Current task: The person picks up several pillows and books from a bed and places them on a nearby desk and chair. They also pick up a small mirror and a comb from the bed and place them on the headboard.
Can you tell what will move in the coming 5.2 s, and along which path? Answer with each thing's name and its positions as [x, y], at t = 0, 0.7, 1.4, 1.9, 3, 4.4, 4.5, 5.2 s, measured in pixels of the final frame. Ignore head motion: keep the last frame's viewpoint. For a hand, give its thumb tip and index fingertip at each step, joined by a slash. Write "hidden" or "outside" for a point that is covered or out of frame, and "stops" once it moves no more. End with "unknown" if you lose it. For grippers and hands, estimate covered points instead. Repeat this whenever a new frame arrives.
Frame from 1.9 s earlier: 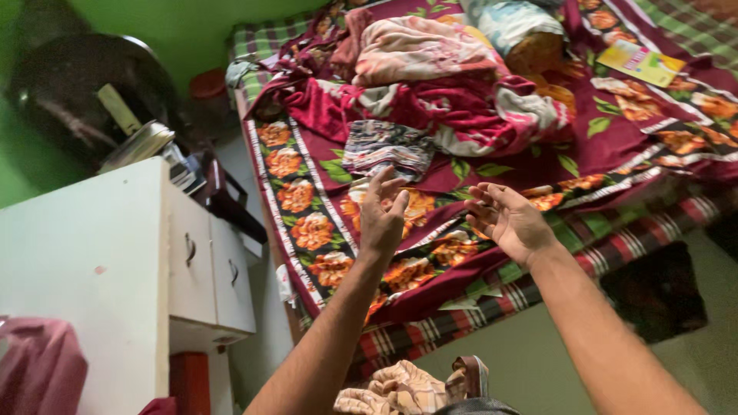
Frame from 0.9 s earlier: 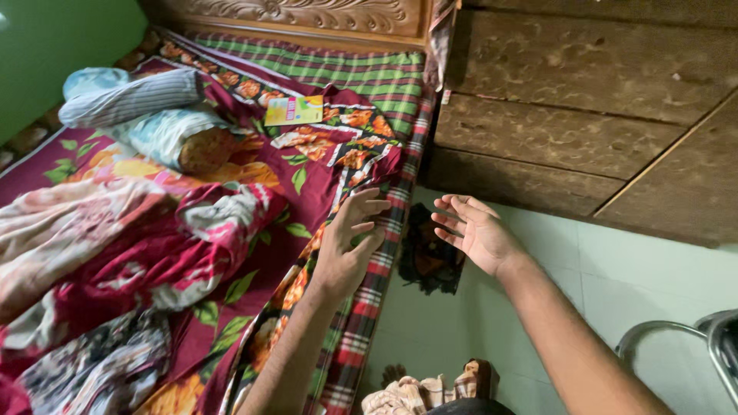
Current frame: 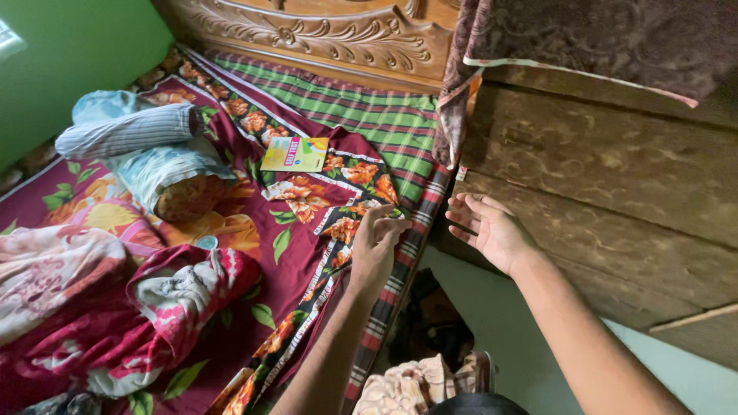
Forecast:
yellow Self Test book: [295, 153] [295, 153] [295, 153] [295, 153] [289, 148] [319, 161] [331, 165] [323, 208]
left hand: [395, 228]/[393, 208] [346, 154]/[340, 149] [309, 151]/[309, 149] [322, 169]/[323, 169] [307, 163]/[310, 167] [340, 181]/[336, 182] [347, 184]/[343, 181] [351, 255]/[343, 250]
right hand: [472, 199]/[464, 198] [394, 115]/[390, 118] [349, 125]/[347, 128] [364, 171]/[355, 169] [393, 194]/[376, 196] [364, 164]/[367, 173] [367, 158]/[368, 170] [365, 200]/[358, 202]

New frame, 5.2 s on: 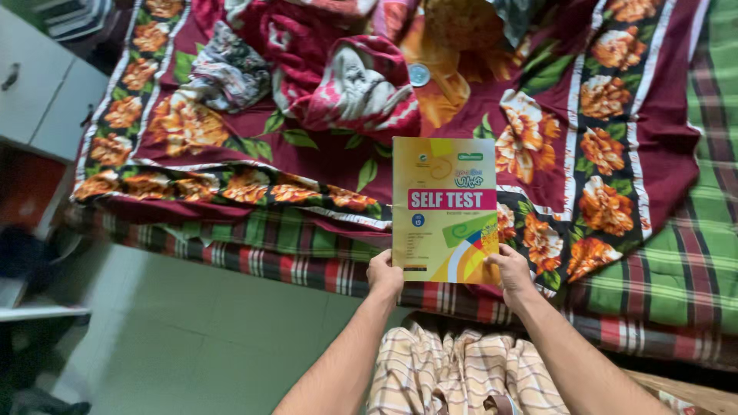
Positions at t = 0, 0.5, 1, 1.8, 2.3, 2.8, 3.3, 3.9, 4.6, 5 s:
yellow Self Test book: [445, 210] [314, 239] [104, 285] outside outside outside outside outside outside outside
left hand: [396, 270]/[403, 256] [303, 299]/[303, 281] [160, 342]/[145, 330] outside outside outside outside outside outside outside
right hand: [486, 254]/[484, 244] [368, 262]/[365, 243] [186, 274]/[177, 247] outside outside outside outside outside outside outside

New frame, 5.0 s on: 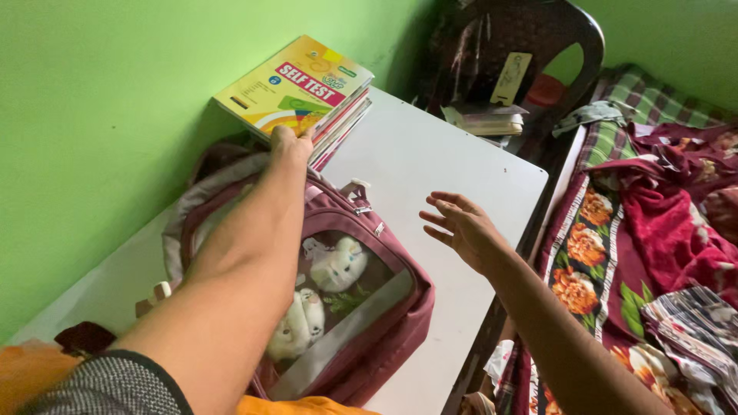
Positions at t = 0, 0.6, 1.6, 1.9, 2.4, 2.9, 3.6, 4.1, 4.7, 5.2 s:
yellow Self Test book: [295, 89] [303, 69] hidden hidden hidden hidden hidden hidden hidden hidden
left hand: [280, 114]/[285, 129] [454, 166]/[467, 178] outside outside unknown
right hand: [441, 199]/[433, 194] [565, 233]/[549, 218] outside unknown

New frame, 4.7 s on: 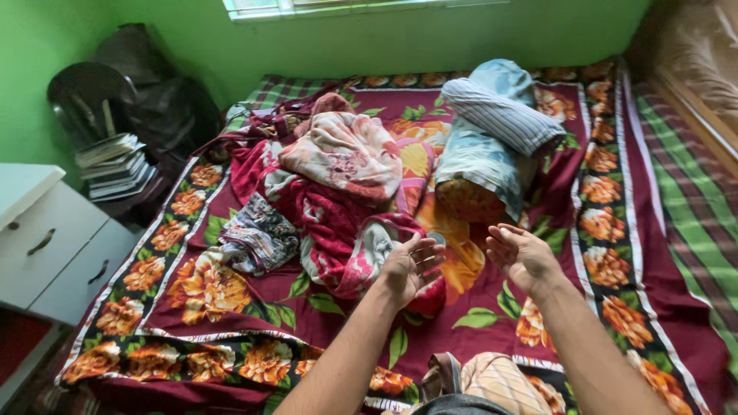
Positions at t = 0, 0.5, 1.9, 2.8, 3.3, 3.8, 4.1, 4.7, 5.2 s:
small round hand mirror: [435, 239] [435, 239] [435, 239] [438, 229] [441, 222] [439, 227] [441, 226] [449, 214] [430, 204]
orange comb: [459, 255] [459, 255] [459, 255] [459, 255] [459, 255] [455, 258] [457, 259] [460, 270] [447, 220]
left hand: [416, 234]/[432, 242] [437, 211]/[448, 216] [452, 250]/[449, 254] [431, 240]/[429, 244] [450, 228]/[446, 237] [438, 240]/[435, 240] [438, 243]/[434, 240] [444, 239]/[439, 232] [419, 221]/[413, 223]
right hand: [506, 229]/[503, 224] [498, 216]/[497, 214] [472, 268]/[462, 260] [460, 276]/[462, 270] [451, 281]/[454, 275] [450, 277]/[463, 268] [456, 276]/[466, 268] [471, 270]/[474, 270] [449, 222]/[444, 219]

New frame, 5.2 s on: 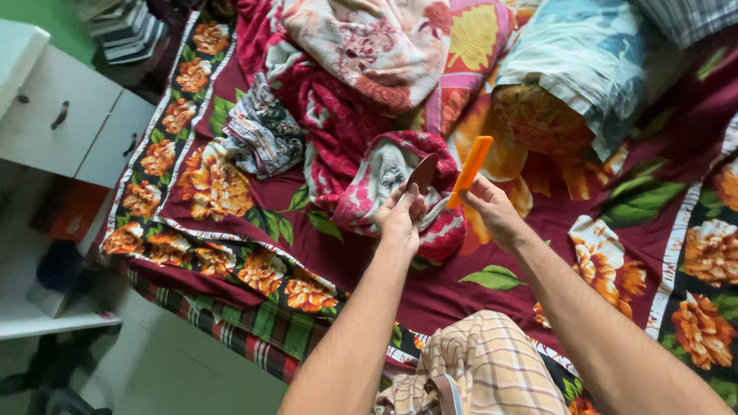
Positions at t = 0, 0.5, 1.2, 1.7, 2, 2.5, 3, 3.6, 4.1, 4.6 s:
small round hand mirror: [422, 175] [297, 241] [245, 410] outside hidden hidden hidden hidden hidden hidden
orange comb: [470, 169] [349, 227] [377, 302] outside outside hidden hidden hidden hidden hidden
left hand: [414, 186]/[406, 184] [285, 240]/[287, 240] outside outside unknown
right hand: [462, 191]/[456, 182] [344, 273]/[345, 265] outside outside unknown

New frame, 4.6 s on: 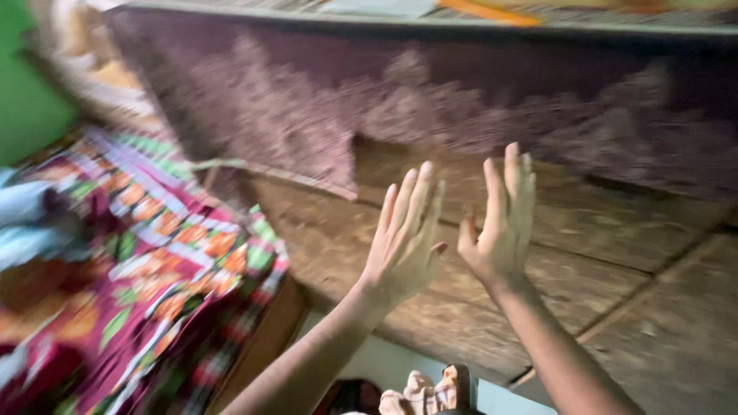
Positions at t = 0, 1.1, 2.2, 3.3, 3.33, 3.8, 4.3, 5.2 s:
left hand: [441, 248]/[438, 178] outside outside outside outside outside outside outside
right hand: [473, 207]/[492, 160] outside/[145, 388] outside outside outside outside outside outside

